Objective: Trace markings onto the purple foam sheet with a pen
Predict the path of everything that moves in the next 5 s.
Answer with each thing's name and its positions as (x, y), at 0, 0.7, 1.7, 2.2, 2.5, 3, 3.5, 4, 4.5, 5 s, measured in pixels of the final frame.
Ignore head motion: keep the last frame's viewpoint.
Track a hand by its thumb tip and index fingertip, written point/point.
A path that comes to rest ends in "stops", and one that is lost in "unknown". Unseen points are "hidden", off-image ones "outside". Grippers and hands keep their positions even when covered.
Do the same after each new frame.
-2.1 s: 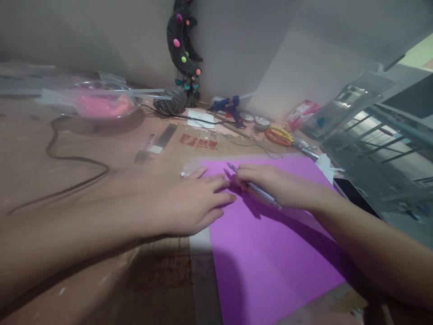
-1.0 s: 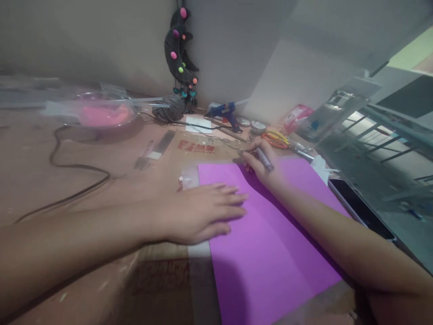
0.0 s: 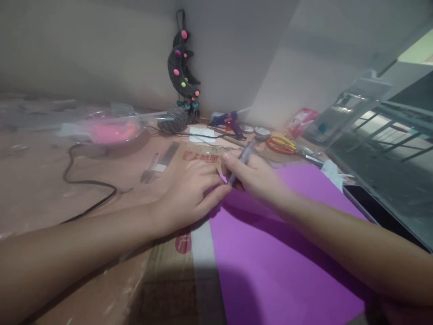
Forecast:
left hand: (230, 186)/(220, 195) (222, 187)/(217, 198) (229, 203)/(223, 203) stops
right hand: (220, 154)/(231, 176) (243, 113)/(238, 137) (252, 111)/(260, 127) (253, 109)/(260, 127) (252, 109)/(259, 126) (253, 108)/(258, 127) (252, 108)/(257, 127) (251, 103)/(258, 127) (252, 110)/(259, 128) (254, 107)/(258, 128)

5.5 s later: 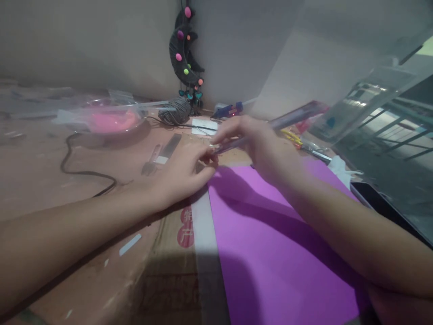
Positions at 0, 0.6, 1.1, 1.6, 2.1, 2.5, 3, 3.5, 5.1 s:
light purple pen: (269, 126) (251, 152) (249, 153) (250, 152) (250, 153) (251, 152) (252, 153) (253, 152) (271, 153)
left hand: (213, 166)/(213, 167) (205, 173)/(209, 166) (206, 173)/(209, 166) (205, 173)/(209, 166) (206, 174)/(210, 166) (206, 173)/(210, 167) (205, 173)/(210, 166) (206, 173)/(210, 167) (216, 186)/(216, 168)
right hand: (229, 119)/(218, 147) (221, 158)/(233, 159) (218, 157)/(230, 160) (221, 157)/(233, 159) (223, 157)/(234, 159) (222, 156)/(234, 159) (226, 157)/(236, 160) (224, 155)/(237, 159) (254, 159)/(260, 157)

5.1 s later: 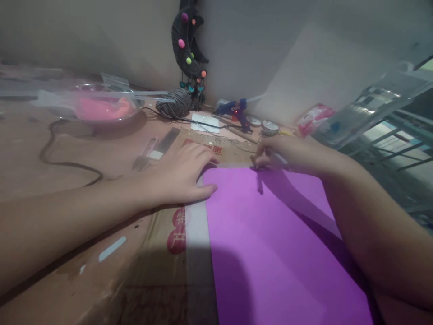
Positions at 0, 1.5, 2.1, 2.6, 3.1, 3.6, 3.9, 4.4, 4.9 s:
light purple pen: (274, 155) (233, 181) (262, 151) (261, 154) (256, 153) (249, 155) stops
left hand: (214, 187)/(215, 168) (216, 187)/(218, 162) (216, 187)/(216, 164) (217, 187)/(213, 155) (217, 185)/(214, 155) stops
right hand: (256, 160)/(262, 159) (222, 167)/(218, 168) (229, 140)/(224, 150) (246, 129)/(231, 147) (219, 155)/(235, 161) (212, 159)/(229, 162) (217, 158)/(232, 161) stops

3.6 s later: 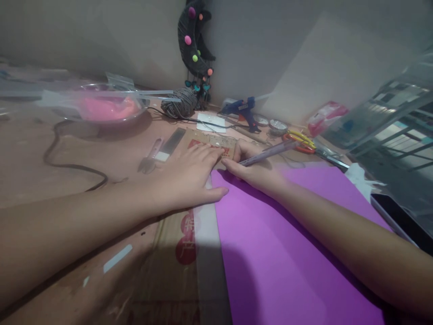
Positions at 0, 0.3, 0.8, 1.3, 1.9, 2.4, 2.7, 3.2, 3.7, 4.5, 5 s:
light purple pen: (261, 156) (263, 156) (262, 156) (263, 155) (263, 154) (287, 147) (258, 160) (271, 187) (251, 190) (243, 189) (244, 180)
left hand: (226, 188)/(222, 158) (224, 188)/(222, 158) (225, 188)/(223, 157) (226, 189)/(224, 158) (226, 189)/(223, 156) (225, 186)/(223, 155) (232, 201)/(226, 199) (232, 218)/(238, 199) (228, 216)/(238, 203) (226, 217)/(235, 206) (230, 215)/(236, 205)
right hand: (221, 161)/(239, 164) (226, 159)/(242, 163) (227, 160)/(242, 163) (226, 159)/(241, 163) (234, 162)/(246, 163) (243, 139)/(251, 150) (244, 143)/(241, 139) (244, 174)/(236, 173) (236, 169)/(226, 170) (226, 169)/(218, 168) (229, 161)/(222, 157)

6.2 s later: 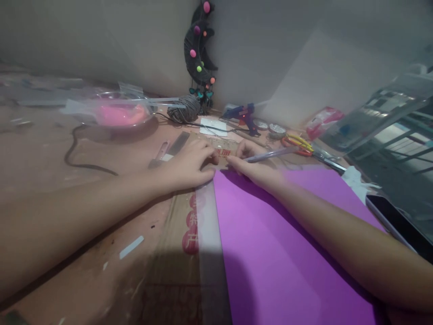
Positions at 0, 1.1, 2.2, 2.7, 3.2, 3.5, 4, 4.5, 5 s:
right hand: (224, 158)/(239, 160) (227, 158)/(240, 163) (229, 162)/(241, 163) (228, 159)/(241, 162) (233, 161)/(244, 163) (235, 162)/(246, 164) (234, 160)/(247, 164) (240, 166)/(251, 166) (240, 166)/(252, 167)

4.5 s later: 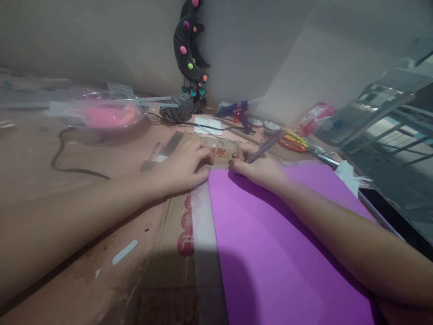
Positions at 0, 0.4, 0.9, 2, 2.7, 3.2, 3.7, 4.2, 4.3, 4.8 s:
light purple pen: (258, 153) (259, 150) (257, 160) (252, 188) (248, 189) (244, 178) (280, 153) (268, 149) (264, 153) (258, 152)
left hand: (207, 168)/(210, 167) (207, 168)/(209, 166) (233, 226)/(234, 207) (232, 230)/(237, 210) (232, 231)/(237, 213) (233, 231)/(237, 213) (204, 165)/(200, 166) (217, 180)/(211, 169) stops
right hand: (235, 164)/(246, 164) (235, 165)/(247, 165) (237, 153)/(238, 155) (240, 173)/(234, 173) (234, 171)/(229, 172) (232, 163)/(228, 162) (257, 136)/(239, 144) (228, 156)/(240, 160) stops

